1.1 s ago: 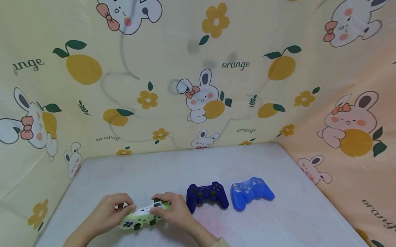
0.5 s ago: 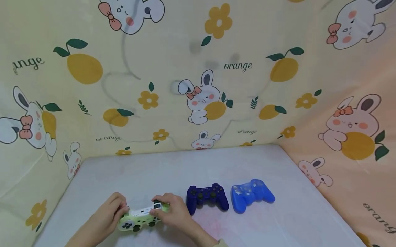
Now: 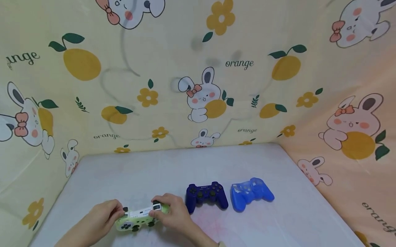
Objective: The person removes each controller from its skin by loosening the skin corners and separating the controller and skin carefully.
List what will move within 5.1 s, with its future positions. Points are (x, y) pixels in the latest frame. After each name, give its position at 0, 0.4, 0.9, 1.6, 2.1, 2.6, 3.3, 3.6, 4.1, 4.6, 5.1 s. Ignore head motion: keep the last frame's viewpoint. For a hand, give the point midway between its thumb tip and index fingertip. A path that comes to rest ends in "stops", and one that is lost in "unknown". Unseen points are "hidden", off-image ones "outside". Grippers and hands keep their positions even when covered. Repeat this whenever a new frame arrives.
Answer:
white game controller: (141, 217) (141, 217) (143, 213) (140, 215) (140, 212) (140, 212) (140, 211) (141, 208) (141, 207) (141, 203) (140, 206)
light green silicone controller skin: (142, 222) (142, 221) (143, 218) (141, 221) (141, 217) (141, 217) (141, 217) (141, 213) (141, 212) (142, 207) (140, 210)
left hand: (128, 213) (127, 214) (130, 202) (119, 213) (118, 218) (118, 217) (130, 202) (137, 201) (135, 205) (133, 199) (132, 199)
right hand: (154, 207) (153, 209) (156, 207) (153, 209) (153, 206) (153, 206) (152, 202) (156, 197) (159, 195) (160, 189) (163, 200)

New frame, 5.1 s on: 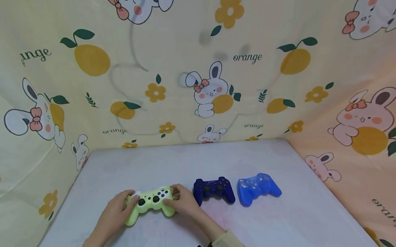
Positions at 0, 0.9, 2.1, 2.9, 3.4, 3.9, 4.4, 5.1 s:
left hand: (142, 193) (142, 202) (139, 203) stops
right hand: (171, 194) (170, 200) stops

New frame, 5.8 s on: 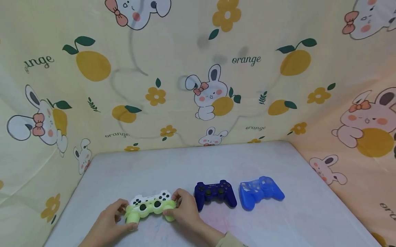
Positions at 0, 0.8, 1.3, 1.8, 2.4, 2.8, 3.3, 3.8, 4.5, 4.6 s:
left hand: (141, 214) (143, 206) (146, 203) (151, 203) (151, 202) (151, 202) (151, 202) (152, 201) (152, 206) (149, 205)
right hand: (172, 207) (168, 198) (160, 200) (159, 200) (160, 205) (161, 209) (160, 207) (163, 197) (162, 202) (161, 202)

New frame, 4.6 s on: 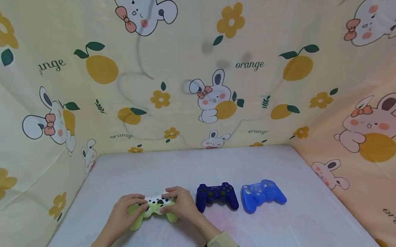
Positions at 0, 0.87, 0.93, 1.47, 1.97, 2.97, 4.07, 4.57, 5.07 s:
left hand: (153, 205) (153, 204) (152, 204) (152, 205) (151, 205) (150, 207) (142, 214) (142, 216) (141, 220)
right hand: (164, 202) (165, 202) (165, 202) (164, 203) (164, 203) (165, 203) (175, 209) stops

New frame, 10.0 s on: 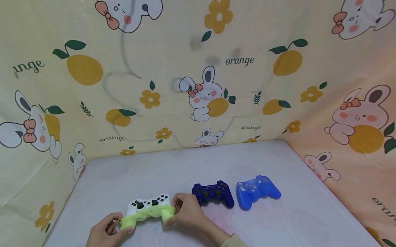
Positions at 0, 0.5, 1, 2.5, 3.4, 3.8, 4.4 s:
light green silicone controller skin: (148, 213) (149, 215) (149, 216) (149, 220) stops
left hand: (133, 222) (133, 224) (134, 226) (134, 229) (140, 226) stops

